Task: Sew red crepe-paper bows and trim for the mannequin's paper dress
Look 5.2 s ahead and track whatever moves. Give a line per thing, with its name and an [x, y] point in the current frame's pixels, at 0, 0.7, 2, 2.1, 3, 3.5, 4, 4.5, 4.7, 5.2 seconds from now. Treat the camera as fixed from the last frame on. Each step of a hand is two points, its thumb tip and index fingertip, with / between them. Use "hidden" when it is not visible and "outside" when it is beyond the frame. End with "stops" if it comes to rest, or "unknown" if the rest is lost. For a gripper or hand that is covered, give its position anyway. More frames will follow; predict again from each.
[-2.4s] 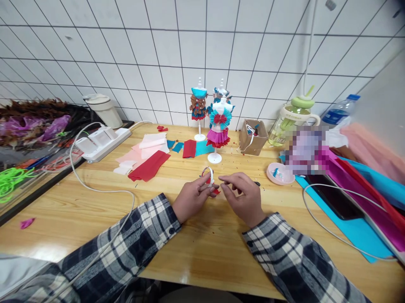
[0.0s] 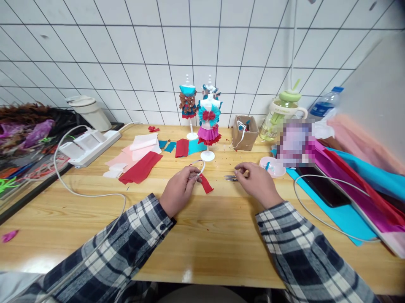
thin white tape roll: [198, 169] [205, 175] [209, 176] [209, 176] [204, 174] [175, 167] stops
black thread snips: [235, 178] [225, 179] [218, 185] [219, 185] [223, 176] [234, 178] [241, 181] stops
left hand: [197, 177]/[199, 174] [200, 177]/[196, 177] [204, 183]/[203, 183] [204, 183]/[202, 183] [199, 180]/[201, 177] [188, 176]/[183, 165] [205, 191]/[210, 190] [206, 194]/[211, 194] [208, 195]/[210, 193] [210, 199]/[209, 199]
right hand: [236, 172]/[235, 171] [226, 184]/[222, 179] [220, 181]/[219, 193] [220, 181]/[219, 193] [225, 176]/[224, 183] [232, 182]/[235, 177] [214, 194]/[210, 193] [213, 193]/[212, 194] [213, 196]/[213, 198] [214, 197]/[213, 198]

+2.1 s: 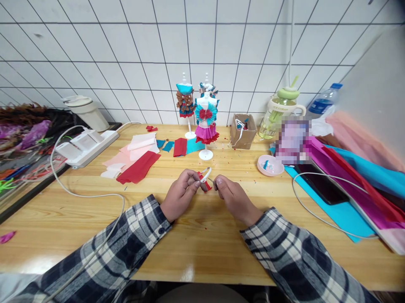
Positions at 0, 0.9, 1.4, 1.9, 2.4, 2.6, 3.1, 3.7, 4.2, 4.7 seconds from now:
thin white tape roll: [206, 175] [202, 173] [173, 167] stops
black thread snips: [216, 184] [221, 175] [232, 177] [239, 180] stops
left hand: [201, 183]/[200, 182] [197, 179]/[199, 176] [186, 175]/[180, 164] [203, 190]/[208, 189] [204, 194]/[209, 193] [206, 194]/[208, 192] [208, 198]/[208, 198] stops
right hand: [218, 180]/[217, 192] [222, 174]/[222, 182] [231, 180]/[233, 176] [212, 193]/[209, 192] [211, 193]/[210, 193] [211, 195]/[211, 197] stops

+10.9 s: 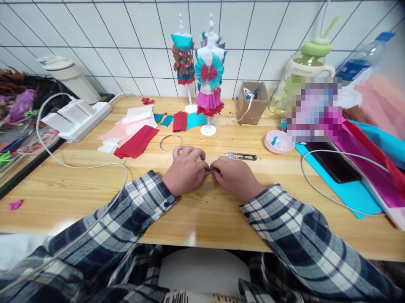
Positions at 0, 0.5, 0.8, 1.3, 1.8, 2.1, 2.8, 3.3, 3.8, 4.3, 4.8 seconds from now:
small red crepe-paper strip: [209, 170] [208, 166] [209, 164] [208, 164] [207, 162] [207, 163] [206, 159] [208, 159] [209, 158] [208, 157] [206, 153]
black thread snips: [242, 157] [242, 157] [228, 154] [232, 155] [229, 155] [233, 155] [248, 146] stops
left hand: [207, 171]/[207, 171] [205, 167]/[204, 169] [207, 165]/[205, 168] [206, 165]/[204, 168] [204, 163]/[203, 166] [204, 163]/[203, 166] [204, 160]/[202, 163] [205, 161]/[204, 164] [207, 160]/[206, 162] [206, 158]/[206, 159] [204, 155]/[205, 155]
right hand: [215, 170]/[214, 172] [237, 148]/[236, 148] [221, 154]/[229, 154] [225, 156]/[227, 150] [225, 158]/[225, 157] [225, 158]/[224, 158] [207, 164]/[207, 165] [206, 164]/[206, 165] [208, 161]/[208, 163] [207, 161]/[208, 161] [209, 161]/[210, 153]

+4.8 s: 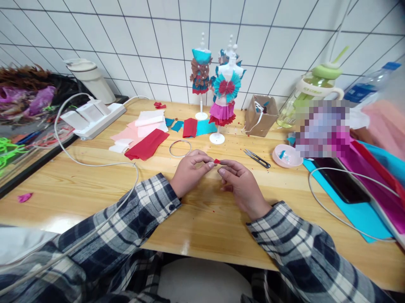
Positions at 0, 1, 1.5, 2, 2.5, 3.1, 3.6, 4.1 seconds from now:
small red crepe-paper strip: [217, 162] [220, 189] [221, 183] [226, 193] [221, 179] [219, 178] [223, 184] [229, 206]
left hand: [215, 163]/[216, 163] [216, 188]/[221, 191] [216, 182]/[218, 185] [217, 191]/[221, 194] [213, 179]/[219, 179] [214, 177]/[218, 178] [216, 180]/[217, 183] [223, 198]/[224, 202]
right hand: [221, 171]/[220, 162] [224, 185]/[219, 186] [225, 178]/[222, 181] [232, 173]/[225, 166] [221, 185]/[220, 178] [222, 180]/[222, 180] [225, 174]/[222, 180] [223, 184]/[222, 186]

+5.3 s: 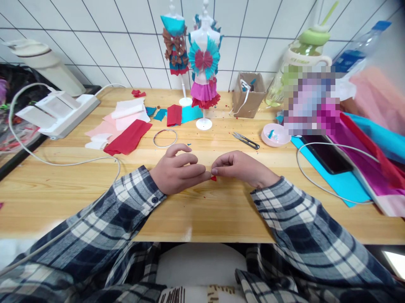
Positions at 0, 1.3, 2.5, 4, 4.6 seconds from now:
small red crepe-paper strip: [214, 178] [210, 171] [210, 157] [207, 158] [206, 157]
left hand: [207, 174]/[205, 175] [210, 175]/[211, 176] [210, 160]/[211, 165] [206, 160]/[206, 162] [207, 161]/[208, 157]
right hand: [211, 173]/[211, 175] [215, 171]/[214, 172] [207, 161]/[209, 157] [209, 162]/[210, 162] [211, 158]/[209, 156]

